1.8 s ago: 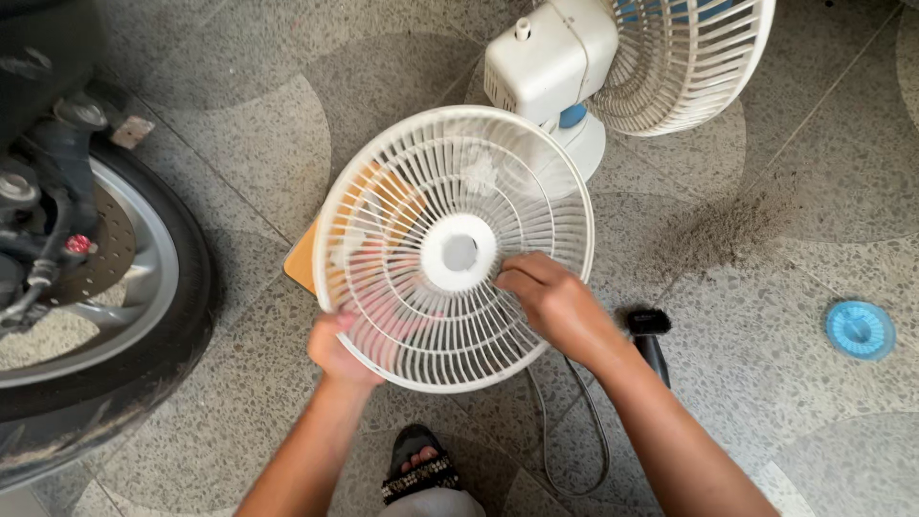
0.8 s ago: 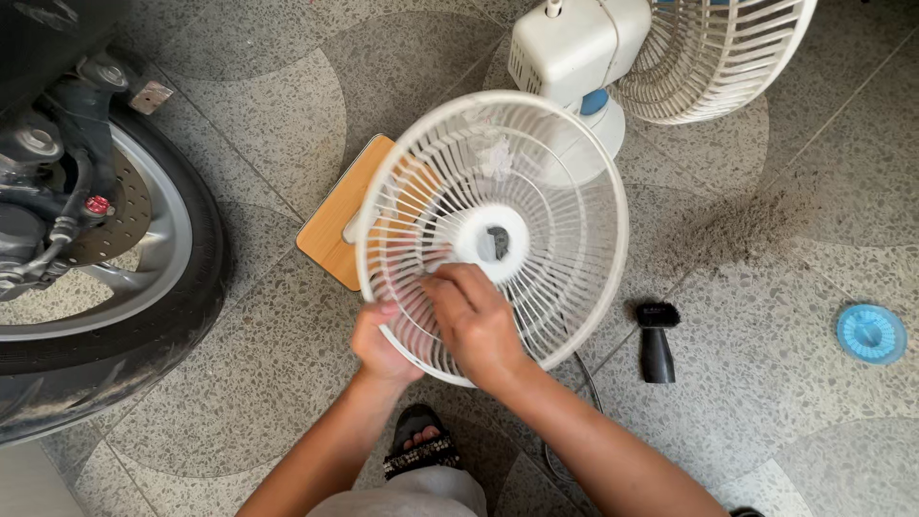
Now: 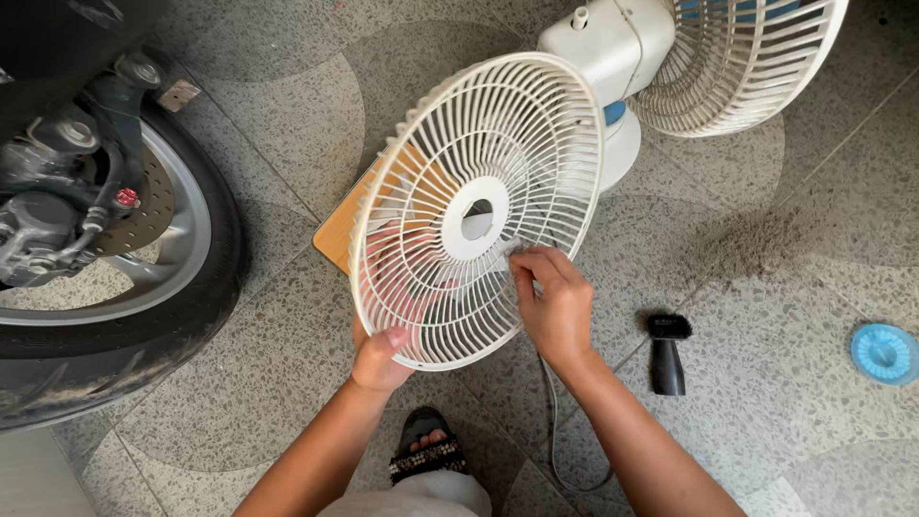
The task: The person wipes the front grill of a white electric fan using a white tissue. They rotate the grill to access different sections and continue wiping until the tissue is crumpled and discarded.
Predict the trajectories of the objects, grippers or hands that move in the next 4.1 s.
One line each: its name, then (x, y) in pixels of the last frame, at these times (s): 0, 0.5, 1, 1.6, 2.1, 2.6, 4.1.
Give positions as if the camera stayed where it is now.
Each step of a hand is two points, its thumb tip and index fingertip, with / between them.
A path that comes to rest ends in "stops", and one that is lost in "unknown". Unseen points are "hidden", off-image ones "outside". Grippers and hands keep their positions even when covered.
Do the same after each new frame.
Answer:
white round fan grill: (477, 214) (466, 208) (469, 214) (494, 233) (512, 234) (542, 225) (529, 218)
left hand: (398, 332)/(394, 253) (382, 327)/(384, 245) (379, 334)/(383, 250) (381, 283)/(420, 232) (410, 309)/(425, 227) (445, 339)/(456, 234) (459, 318)/(452, 225)
right hand: (522, 269)/(519, 259) (507, 267)/(504, 263) (525, 268)/(522, 253) (451, 330)/(440, 319) (468, 323)/(451, 315) (457, 303)/(456, 284) (491, 286)/(480, 252)

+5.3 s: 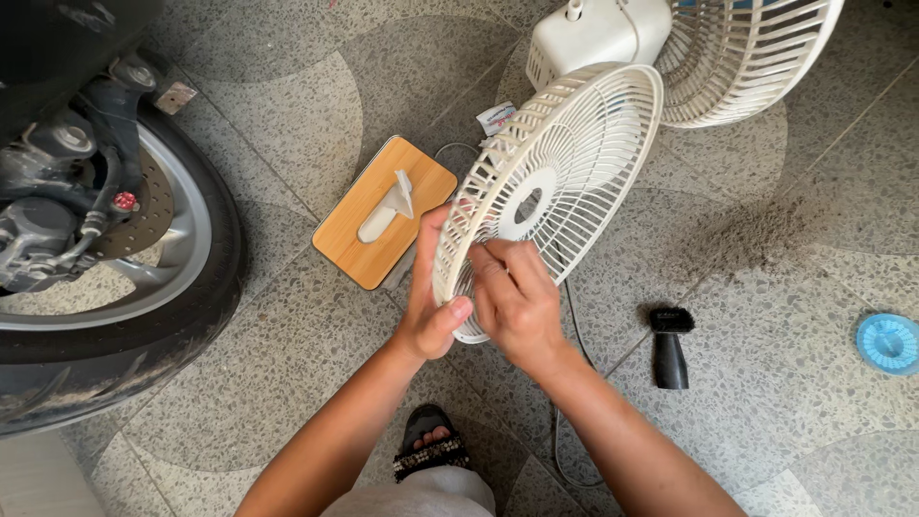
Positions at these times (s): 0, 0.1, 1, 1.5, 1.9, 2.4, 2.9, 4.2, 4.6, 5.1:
left hand: (466, 303)/(461, 205) (468, 304)/(461, 206) (437, 295)/(449, 202) (440, 295)/(457, 204) (449, 299)/(461, 203) (451, 295)/(458, 202) (463, 300)/(464, 207) (445, 294)/(456, 210) (439, 303)/(446, 208) (438, 304)/(451, 208)
right hand: (480, 270)/(472, 246) (491, 266)/(482, 238) (467, 282)/(455, 260) (460, 283)/(452, 263) (473, 264)/(473, 251) (468, 287)/(459, 269) (489, 267)/(485, 246) (463, 268)/(460, 256) (459, 291)/(446, 269) (458, 279)/(448, 262)

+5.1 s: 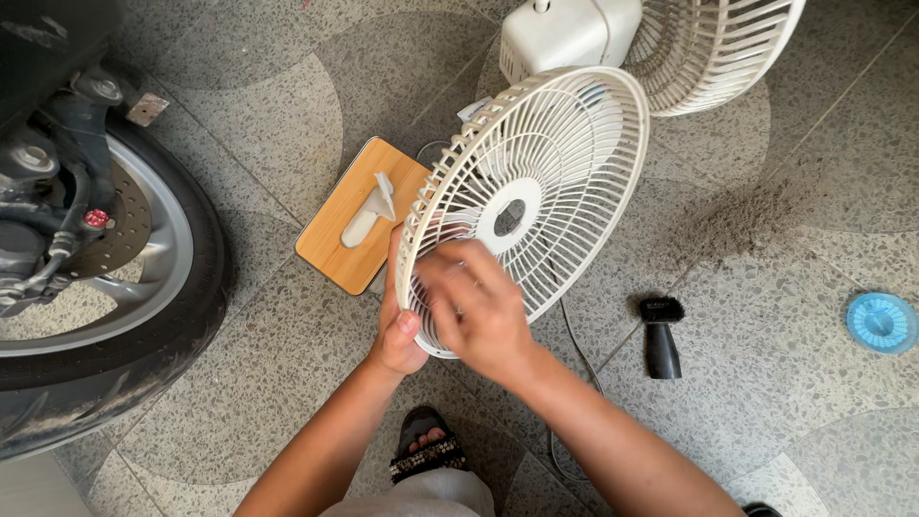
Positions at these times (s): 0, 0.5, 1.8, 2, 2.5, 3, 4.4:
white round fan grill: (520, 211) (520, 204) (520, 208) (514, 208) (515, 220) (529, 212) (502, 199)
small crumpled white tissue: hidden (453, 238) (438, 237) (436, 236) (444, 240) (452, 245) (476, 228)
left hand: (411, 315)/(425, 214) (419, 310)/(427, 217) (419, 322)/(427, 222) (409, 317)/(417, 223) (405, 324)/(421, 248) (419, 326)/(429, 225) (409, 319)/(408, 225)
right hand: (436, 286)/(423, 271) (469, 246)/(457, 232) (450, 261)/(437, 237) (452, 248)/(442, 232) (438, 268)/(424, 244) (459, 243)/(454, 232) (494, 228)/(493, 207)

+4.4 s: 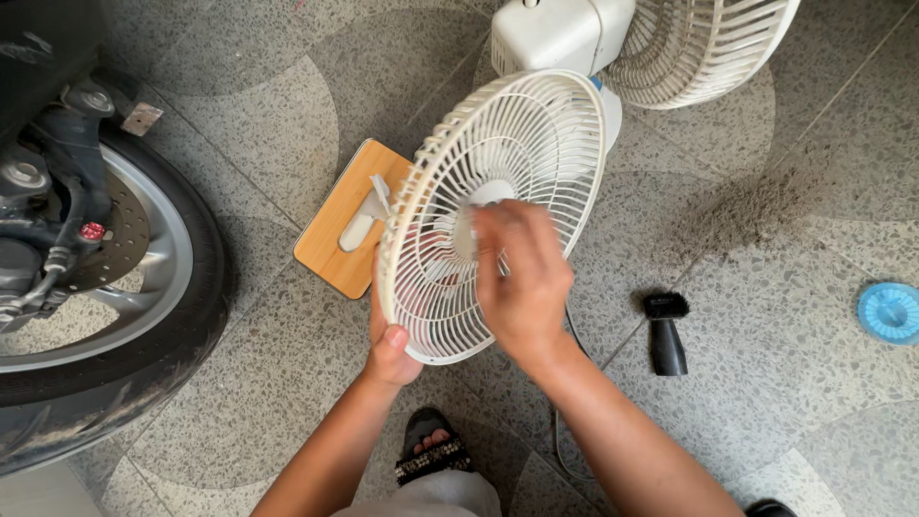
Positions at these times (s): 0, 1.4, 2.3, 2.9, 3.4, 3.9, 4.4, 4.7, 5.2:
white round fan grill: (492, 201) (496, 233) (506, 239) (524, 256) (523, 252) (519, 253) (517, 253) (513, 261) (518, 267)
small crumpled white tissue: (465, 233) hidden (478, 256) (471, 295) (487, 276) (484, 279) (482, 282) (471, 306) (451, 348)
left hand: (401, 328)/(399, 231) (466, 317)/(435, 242) (460, 309)/(448, 243) (453, 290)/(464, 239) (463, 286)/(467, 235) (459, 277)/(464, 232) (456, 282)/(464, 234) (440, 290)/(456, 240) (441, 295)/(463, 243)
right hand: (484, 232)/(481, 211) (455, 273)/(456, 260) (488, 263)/(486, 255) (487, 299)/(478, 291) (489, 284)/(493, 274) (476, 299)/(471, 290) (489, 284)/(481, 282) (477, 303)/(470, 296) (453, 345)/(446, 341)

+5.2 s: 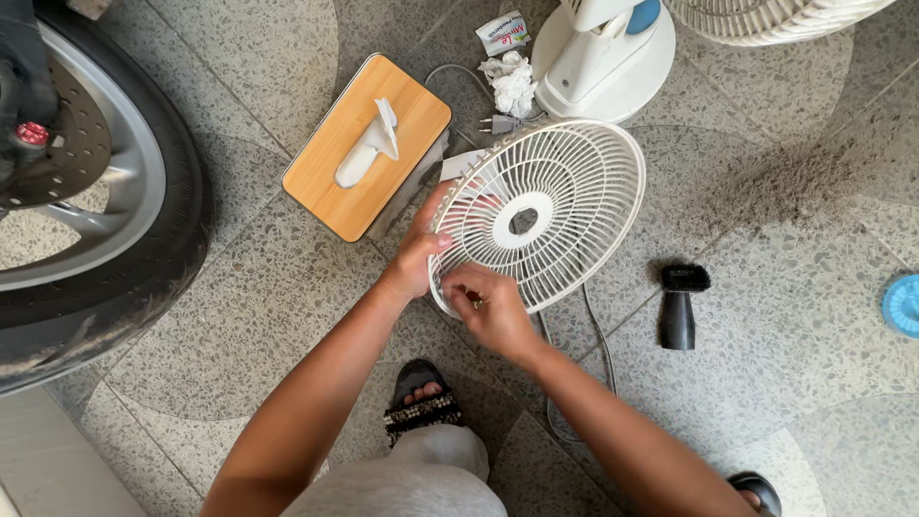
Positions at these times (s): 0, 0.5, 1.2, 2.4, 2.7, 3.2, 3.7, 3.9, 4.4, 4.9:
white round fan grill: (534, 217) (528, 208) (538, 190) (547, 189) (541, 170) (542, 179) (514, 174) (523, 180) (506, 206) (522, 174)
small crumpled white tissue: (448, 297) (495, 227) (484, 220) (486, 213) (483, 215) (478, 218) (473, 221) (471, 222) (473, 241) hidden
left hand: (444, 241)/(472, 181) (446, 235)/(464, 219) (445, 250)/(460, 185) (434, 258)/(454, 182) (456, 271)/(458, 171) (462, 280)/(460, 177) (430, 256)/(424, 168) (434, 266)/(433, 175) (439, 205)/(442, 175) (427, 247)/(449, 195)
right hand: (451, 294)/(443, 290) (503, 229)/(499, 224) (485, 233)/(489, 223) (496, 226)/(497, 209) (453, 264)/(455, 253) (477, 229)/(478, 220) (450, 288)/(440, 281) (478, 232)/(478, 223) (482, 256)/(480, 243) (466, 266)/(455, 247)

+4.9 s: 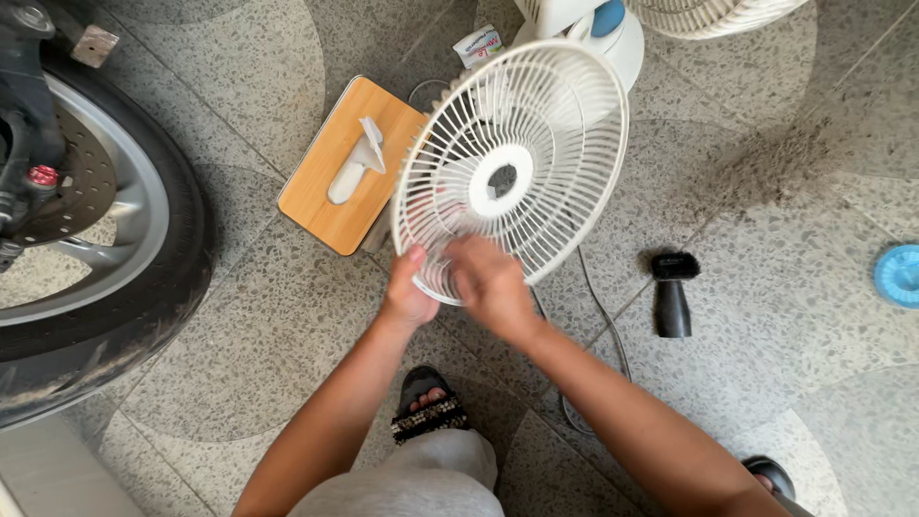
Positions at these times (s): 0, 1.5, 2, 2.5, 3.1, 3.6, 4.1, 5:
small crumpled white tissue: hidden (470, 238) (468, 220) (455, 266) (460, 242) hidden hidden (494, 228)
left hand: (421, 251)/(441, 201) (449, 281)/(439, 180) (439, 274)/(429, 174) (428, 268)/(430, 173) (426, 265)/(419, 174) (416, 259)/(422, 192) (426, 240)/(420, 166) (454, 230)/(458, 198)
right hand: (461, 267)/(448, 250) (475, 238)/(471, 231) (472, 233)/(473, 223) (460, 278)/(457, 271) (466, 253)/(461, 242) (455, 285)/(448, 278) (482, 260)/(473, 261) (489, 234)/(496, 225)

